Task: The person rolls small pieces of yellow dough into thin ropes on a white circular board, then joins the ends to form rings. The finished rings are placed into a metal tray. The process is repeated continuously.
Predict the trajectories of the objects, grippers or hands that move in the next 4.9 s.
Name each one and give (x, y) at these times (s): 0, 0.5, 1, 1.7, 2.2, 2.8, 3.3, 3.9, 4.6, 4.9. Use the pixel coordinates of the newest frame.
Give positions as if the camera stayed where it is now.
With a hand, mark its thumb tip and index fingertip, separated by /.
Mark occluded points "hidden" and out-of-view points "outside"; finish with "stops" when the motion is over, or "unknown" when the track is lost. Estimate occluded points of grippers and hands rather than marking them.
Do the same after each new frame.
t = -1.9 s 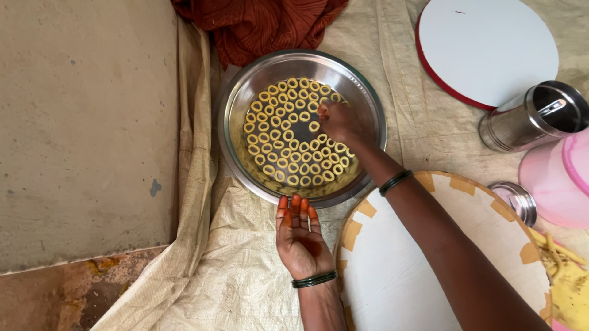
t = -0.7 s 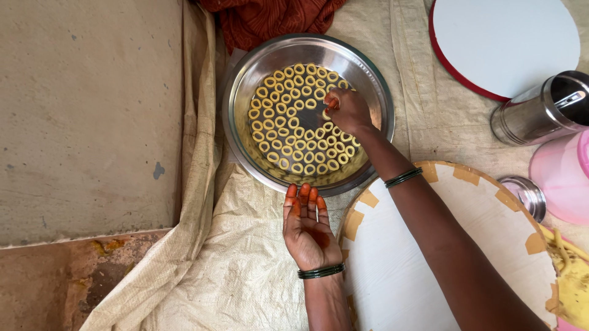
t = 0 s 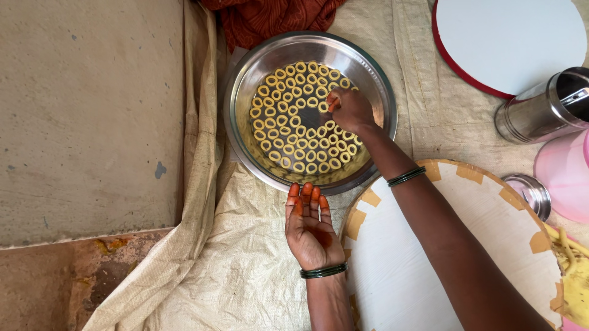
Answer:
left hand: (294, 201)/(296, 186) (289, 204)/(290, 184) (303, 208)/(308, 186) (441, 246)/(450, 232) (441, 253)/(444, 240) (438, 256)/(446, 241) (443, 258)/(448, 244) (439, 256)/(445, 243) (422, 239)/(427, 223) (248, 191)/(241, 179)
right hand: (338, 110)/(329, 103) (339, 111)/(336, 113) (442, 217)/(431, 203) (511, 287)/(497, 277) (555, 257)/(553, 261) (543, 266)/(549, 247) (550, 253)/(552, 250) (548, 262)/(546, 242) (542, 254)/(546, 245) (567, 251)/(584, 239)

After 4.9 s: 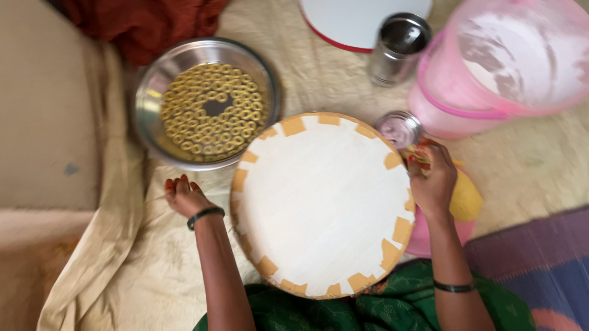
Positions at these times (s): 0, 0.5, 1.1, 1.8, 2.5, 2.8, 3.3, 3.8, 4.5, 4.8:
round steel tray of dough rings: (206, 104) (206, 111) (296, 13) outside outside outside outside outside outside (499, 17)
left hand: (180, 182)/(174, 174) (203, 156)/(207, 163) (277, 85)/(281, 89) (555, 89)/(529, 108) outside/(573, 140) outside/(581, 136) outside outside (560, 100)/(548, 114) (416, 74)/(419, 79)
right hand: (415, 161)/(420, 146) (418, 162)/(417, 149) (419, 166)/(409, 146) (407, 180)/(396, 168) (400, 186)/(386, 173) (400, 185)/(385, 173) (400, 184)/(386, 172) (399, 183)/(386, 171) stops

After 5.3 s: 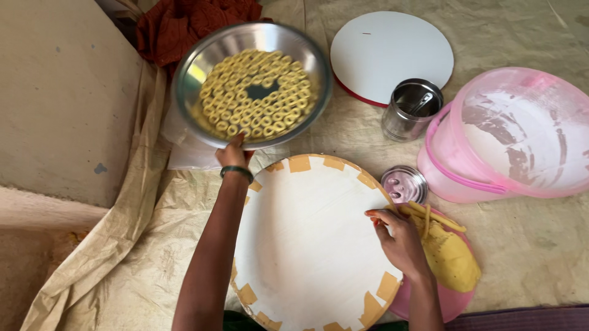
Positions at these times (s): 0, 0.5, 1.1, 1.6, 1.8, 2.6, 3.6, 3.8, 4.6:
round steel tray of dough rings: (253, 85) (227, 125) stops
thin yellow dough rope: (427, 220) (427, 220) (427, 220) (427, 220) (427, 220) (445, 197) (305, 228) (303, 210) (309, 227)
left hand: (240, 132)/(242, 134) (217, 165)/(219, 167) (261, 219)/(251, 201) (270, 212)/(271, 197) (266, 210)/(267, 197) (267, 209)/(271, 199) (250, 208)/(256, 196) stops
right hand: (377, 224)/(368, 213) (374, 219)/(366, 210) (446, 213)/(451, 199) (442, 215)/(446, 204) (458, 218)/(463, 209) (441, 205)/(442, 203) (307, 238)/(316, 206) (299, 197)/(313, 169) (304, 216)/(312, 188)

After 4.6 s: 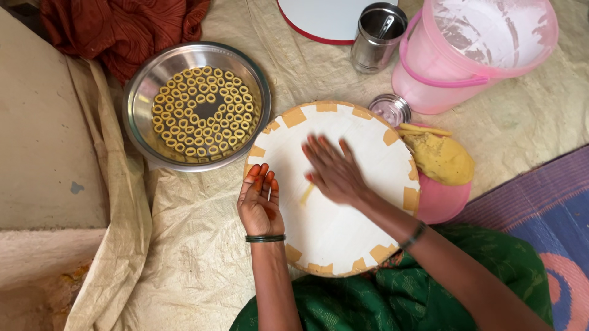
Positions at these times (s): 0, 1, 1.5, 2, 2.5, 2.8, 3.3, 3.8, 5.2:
thin yellow dough rope: (317, 182) (315, 171) (324, 186) (318, 162) (334, 187) (330, 183) (327, 170) (331, 174) (326, 169)
right hand: (307, 174)/(306, 144) (307, 153)/(307, 124) (324, 185)/(320, 153) (309, 137)/(312, 107) (337, 192)/(336, 159) (331, 175)/(334, 145) (321, 155)/(323, 125) (300, 180)/(303, 147) (287, 190)/(279, 159)

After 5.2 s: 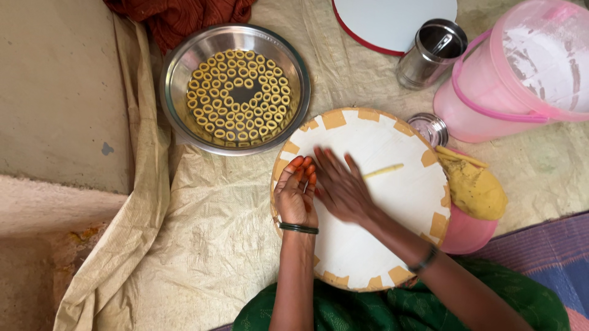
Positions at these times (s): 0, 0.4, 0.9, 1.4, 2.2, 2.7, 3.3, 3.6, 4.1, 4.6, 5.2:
thin yellow dough rope: (363, 177) (369, 190) (356, 171) (366, 189) (370, 210) (353, 167) (379, 209) (356, 168) (380, 207) (360, 160) (379, 210)
left hand: (297, 170)/(300, 158) (299, 169)/(302, 158) (284, 171)/(286, 159) (281, 170)/(284, 158) (281, 172)/(285, 159) (285, 171)/(289, 159) (285, 172)/(289, 159) (277, 175)/(274, 164) stops
right hand: (317, 189)/(315, 156) (324, 218)/(325, 183) (303, 176)/(298, 144) (317, 218)/(315, 182) (364, 233)/(362, 197) (334, 134)/(334, 106) (390, 223)/(390, 187) (355, 138)/(360, 110) (394, 219)/(399, 182) (363, 126)/(370, 99) (399, 214)/(402, 178)

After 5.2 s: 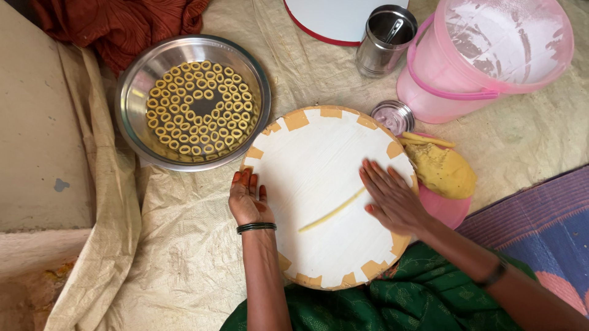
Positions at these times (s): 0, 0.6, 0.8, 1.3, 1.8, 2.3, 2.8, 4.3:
thin yellow dough rope: (346, 203) (329, 177) (346, 205) (323, 150) (342, 198) (331, 168) (343, 182) (339, 191)
right hand: (365, 205)/(364, 169) (343, 162)/(342, 132) (365, 202)/(363, 168) (333, 116)/(337, 90) (352, 193)/(354, 158) (288, 147)/(292, 116) (308, 181)/(305, 152) (291, 221)/(285, 188)

